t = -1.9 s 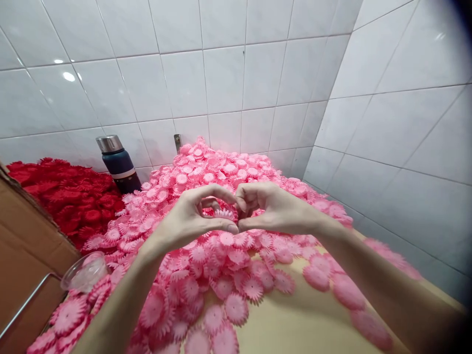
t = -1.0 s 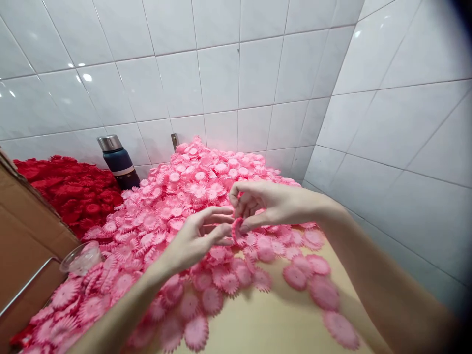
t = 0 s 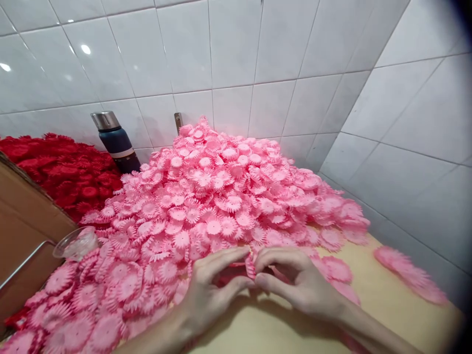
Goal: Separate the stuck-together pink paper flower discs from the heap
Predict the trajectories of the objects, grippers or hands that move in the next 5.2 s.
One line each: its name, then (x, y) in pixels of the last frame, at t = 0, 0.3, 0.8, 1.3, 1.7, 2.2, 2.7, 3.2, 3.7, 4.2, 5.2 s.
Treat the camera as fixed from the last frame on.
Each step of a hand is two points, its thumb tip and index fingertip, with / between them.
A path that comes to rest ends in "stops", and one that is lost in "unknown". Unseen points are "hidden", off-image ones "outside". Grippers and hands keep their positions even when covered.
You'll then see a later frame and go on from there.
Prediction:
stack of pink paper flower discs: (251, 265) (251, 269) (251, 270) (249, 270) (243, 263) (248, 267) (252, 268) (251, 268) (251, 269) (258, 267) (224, 251)
left hand: (253, 282)/(253, 253) (252, 278)/(252, 253) (253, 281)/(256, 256) (251, 278)/(253, 254) (250, 271)/(252, 253) (252, 277)/(252, 253) (256, 283)/(256, 253) (255, 280)/(253, 261) (261, 291)/(260, 275) (255, 293)/(269, 287) (217, 253)/(222, 248)
right hand: (252, 280)/(253, 283) (258, 280)/(256, 276) (260, 278)/(259, 270) (260, 270)/(259, 264) (260, 268)/(260, 264) (259, 272)/(259, 264) (260, 274)/(261, 265) (260, 268)/(266, 263) (257, 290)/(259, 267) (258, 269)/(259, 265) (296, 221)/(307, 232)

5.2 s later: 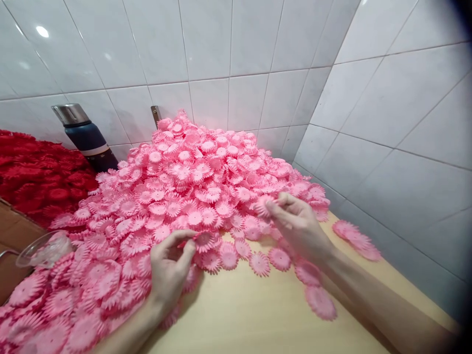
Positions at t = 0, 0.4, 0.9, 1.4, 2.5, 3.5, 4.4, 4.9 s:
stack of pink paper flower discs: (204, 241) (233, 300) stops
pink paper flower disc: (263, 206) (243, 228) (228, 252) (229, 254) (229, 258) (223, 248) (228, 255) (228, 257)
left hand: (195, 243)/(200, 238) (234, 274)/(241, 263) (229, 259)/(227, 260) (229, 262)/(228, 266) (229, 264)/(230, 271) (205, 241)/(209, 252) (226, 260)/(229, 264) (229, 263)/(229, 270)
right hand: (264, 206)/(274, 215) (241, 235)/(247, 233) (229, 262)/(226, 272) (231, 263)/(232, 269) (230, 263)/(232, 268) (237, 251)/(241, 255) (230, 259)/(231, 269) (228, 263)/(229, 269)

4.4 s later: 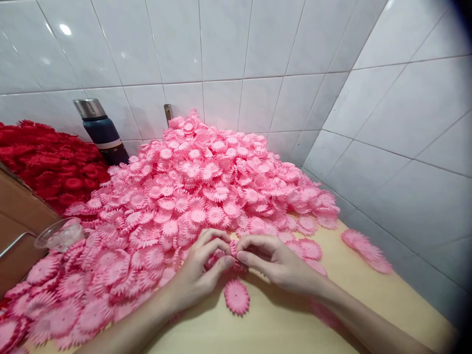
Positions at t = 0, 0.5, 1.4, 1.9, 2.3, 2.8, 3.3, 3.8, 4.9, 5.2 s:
pink paper flower disc: (235, 252) (235, 254) (235, 256) (234, 254) (233, 252) (234, 251) (228, 248) (193, 350) stops
left hand: (232, 256)/(235, 261) (235, 260)/(234, 267) (232, 255)/(233, 265) (230, 252)/(231, 264) (232, 252)/(231, 262) (232, 252)/(232, 262) (220, 240)/(221, 251) (222, 238)/(222, 249) (214, 233)/(216, 243) (215, 236)/(215, 232)
right hand: (237, 256)/(237, 265) (235, 260)/(235, 265) (238, 256)/(239, 266) (236, 255)/(241, 263) (235, 263)/(238, 263) (234, 262)/(238, 265) (257, 234)/(263, 239) (250, 235)/(252, 242) (262, 213)/(265, 218) (239, 262)/(243, 255)

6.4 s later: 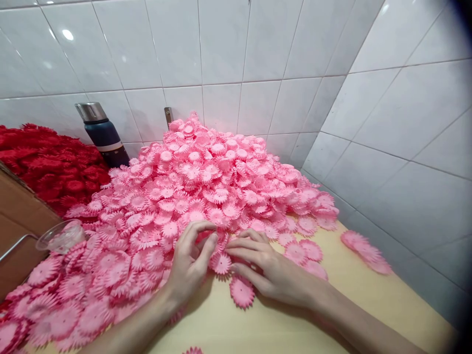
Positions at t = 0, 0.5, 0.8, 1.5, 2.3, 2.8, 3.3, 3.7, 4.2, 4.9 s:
stack of pink paper flower discs: (242, 291) (244, 292) (237, 253) (234, 248) (232, 250) (233, 251) (234, 251) (231, 308) stops
left hand: (215, 237)/(218, 229) (213, 243)/(220, 239) (229, 261)/(239, 244) (229, 257)/(232, 236) (231, 261)/(231, 239) (231, 256)/(236, 248) (236, 266)/(235, 241) (213, 233)/(220, 226) (200, 225)/(212, 225) (225, 245)/(229, 229)
right hand: (233, 268)/(223, 261) (234, 281)/(243, 281) (242, 247)/(242, 245) (244, 238)/(241, 236) (236, 258)/(233, 262) (236, 256)/(229, 257) (238, 269)/(237, 259) (236, 346)/(235, 324) (214, 295)/(211, 298) (228, 243)/(229, 237)

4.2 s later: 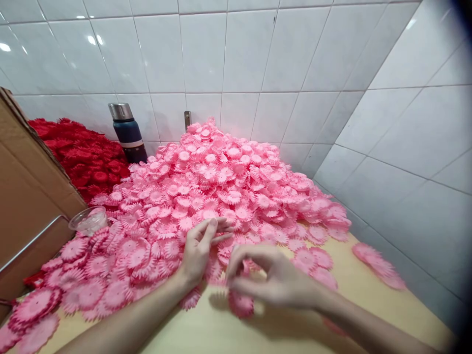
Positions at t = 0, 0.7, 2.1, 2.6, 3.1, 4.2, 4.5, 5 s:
left hand: (217, 220)/(227, 222) (239, 241)/(242, 227) (237, 237)/(236, 228) (236, 235)/(238, 231) (237, 237)/(238, 242) (238, 241)/(243, 236) (236, 239)/(241, 238) (241, 241)/(243, 237)
right hand: (230, 283)/(227, 285) (242, 240)/(242, 235) (238, 241)/(239, 232) (239, 232)/(238, 228) (239, 233)/(245, 231) (239, 235)/(241, 234) (241, 231)/(242, 223) (239, 233)/(245, 231)

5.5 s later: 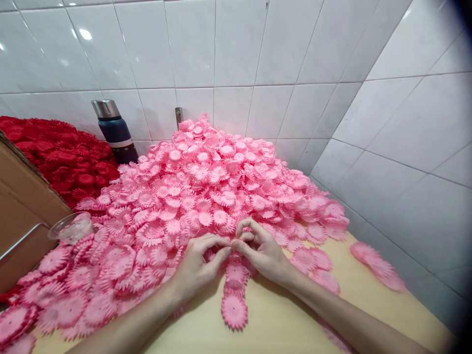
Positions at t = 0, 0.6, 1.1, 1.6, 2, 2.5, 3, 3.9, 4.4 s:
thin pink paper flower disc bunch: (232, 246) (230, 245) (229, 246) (228, 243) (224, 239) (220, 241) (222, 233) (230, 241) (222, 242)
left hand: (233, 249)/(241, 247) (229, 247)/(237, 252) (232, 254)/(236, 257) (227, 245)/(232, 255) (218, 237)/(222, 246) (212, 231)/(214, 243) (213, 228)/(212, 237) (232, 246)/(234, 238) (215, 229)/(216, 235)
right hand: (230, 244)/(238, 240) (230, 243)/(230, 238) (229, 245)/(229, 242) (232, 244)/(226, 234) (232, 237)/(229, 230) (229, 242)/(232, 241) (233, 235)/(231, 236) (229, 245)/(232, 233) (227, 249)/(232, 229)

